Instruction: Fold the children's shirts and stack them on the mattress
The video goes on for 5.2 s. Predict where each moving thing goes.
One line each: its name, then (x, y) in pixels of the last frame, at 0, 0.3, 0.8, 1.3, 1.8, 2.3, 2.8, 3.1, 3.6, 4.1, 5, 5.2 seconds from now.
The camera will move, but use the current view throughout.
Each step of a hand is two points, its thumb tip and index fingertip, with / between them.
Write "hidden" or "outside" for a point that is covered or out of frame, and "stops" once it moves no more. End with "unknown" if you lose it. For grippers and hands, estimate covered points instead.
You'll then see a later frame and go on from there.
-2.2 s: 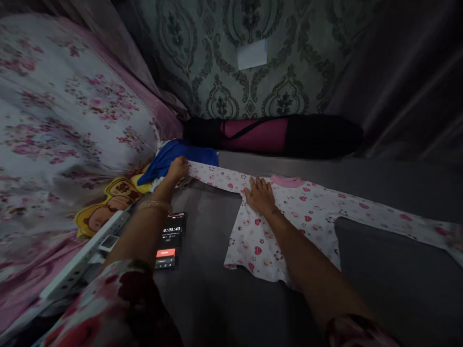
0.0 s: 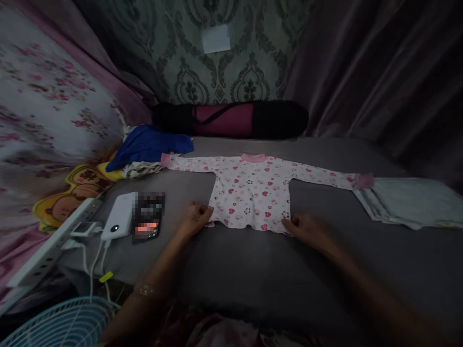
left hand: (213, 209)/(207, 219) (216, 208)/(209, 214) (204, 211)/(203, 206) (199, 212)/(199, 211) (308, 258)/(293, 221) (267, 222)/(273, 219) (209, 200)/(207, 202) (209, 204)/(204, 207) (202, 212)/(199, 215) (193, 205)/(194, 210) (220, 218)/(219, 198) (214, 213)/(216, 198)
right hand: (281, 219)/(294, 232) (287, 219)/(294, 228) (289, 224)/(281, 221) (291, 228)/(285, 227) (261, 180)/(263, 170) (261, 216)/(256, 199) (251, 237)/(238, 217) (221, 183)/(221, 174) (219, 181)/(222, 171) (203, 201)/(212, 188) (253, 176)/(255, 168) (244, 190)/(245, 179)

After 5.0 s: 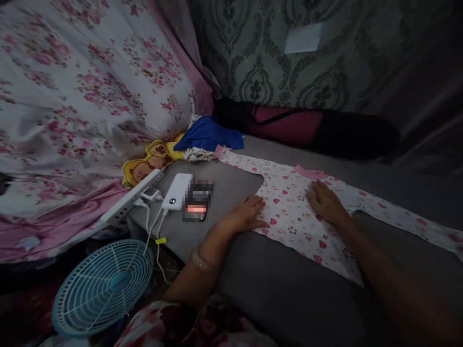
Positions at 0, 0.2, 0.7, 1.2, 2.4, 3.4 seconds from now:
white children's shirt with pink hearts and cuffs: (304, 216) (304, 216) (304, 216) (304, 216) (304, 216) (289, 218)
left hand: (268, 227)/(269, 205) (261, 219)/(264, 204) (260, 212)/(262, 204) (297, 213)/(297, 199) (279, 236)/(282, 227) (363, 210)/(355, 191)
right hand: (309, 194)/(311, 184) (295, 205)/(296, 193) (275, 249)/(269, 225) (322, 200)/(319, 190) unknown

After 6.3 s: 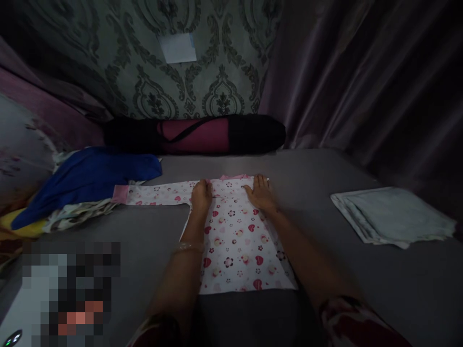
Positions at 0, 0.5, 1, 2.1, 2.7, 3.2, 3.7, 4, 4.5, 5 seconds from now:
left hand: (209, 184)/(210, 186) (204, 186)/(204, 178) (204, 190)/(205, 180) (155, 181)/(155, 184) unknown
right hand: (246, 185)/(257, 176) (253, 183)/(262, 174) (241, 191)/(247, 179) (202, 193)/(209, 180) (191, 191)/(199, 180) (193, 194)/(198, 181) (216, 179)/(213, 173) (255, 175)/(244, 176) (263, 173)/(243, 182) (257, 179)/(257, 180)

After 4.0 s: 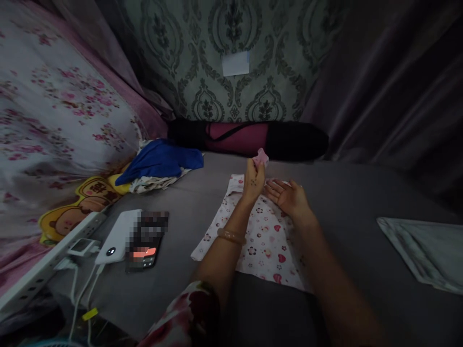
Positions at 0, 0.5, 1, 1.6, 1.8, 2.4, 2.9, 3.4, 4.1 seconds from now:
left hand: (260, 162)/(259, 166) (280, 182)/(279, 183) (246, 177)/(248, 175) (240, 190)/(243, 180) (241, 190)/(243, 179) (261, 189)/(261, 180) (261, 189)/(258, 182) (252, 186)/(248, 179) (243, 185)/(237, 179)
right hand: (287, 180)/(277, 179) (297, 179)/(275, 185) (289, 185)/(289, 186) unknown

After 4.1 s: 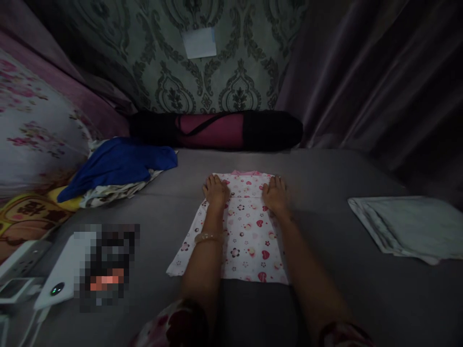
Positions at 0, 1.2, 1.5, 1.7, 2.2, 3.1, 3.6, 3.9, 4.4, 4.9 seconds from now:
white children's shirt with pink hearts and cuffs: (240, 225) (240, 225) (240, 225) (240, 225) (243, 226) (243, 226) (243, 207) (241, 197) (243, 190) (244, 190)
left hand: (223, 182)/(216, 176) (227, 182)/(224, 175) (225, 183)/(221, 175) (217, 191)/(212, 180) (191, 240)/(186, 226) (179, 250)/(187, 239) (191, 190)/(194, 193) (198, 174)/(202, 179) (207, 169)/(207, 173) (209, 173)/(205, 178)
right hand: (266, 185)/(272, 178) (260, 183)/(264, 174) (263, 185)/(266, 175) (277, 193)/(280, 180) (290, 251)/(287, 236) (298, 261)/(291, 254) (295, 202)/(293, 205) (286, 183)/(285, 182) (280, 176)/(282, 179) (280, 178)/(281, 183)

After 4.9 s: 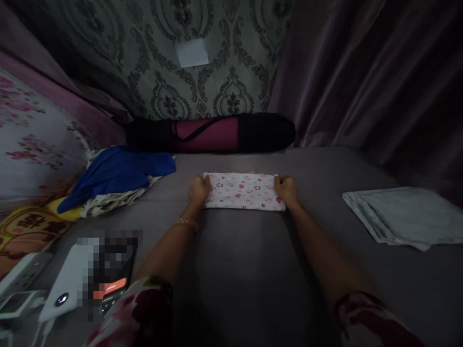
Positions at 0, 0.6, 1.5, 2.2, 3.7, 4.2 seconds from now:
left hand: (208, 176)/(204, 182) (207, 192)/(203, 192) (229, 187)/(227, 179) (226, 188)/(218, 180) (236, 184)/(234, 175) (236, 185)/(233, 177)
right hand: (276, 177)/(278, 182) (278, 183)/(278, 184) (233, 192)/(232, 183) (250, 193)/(254, 182) (239, 187)/(240, 178) (242, 186)/(246, 176)

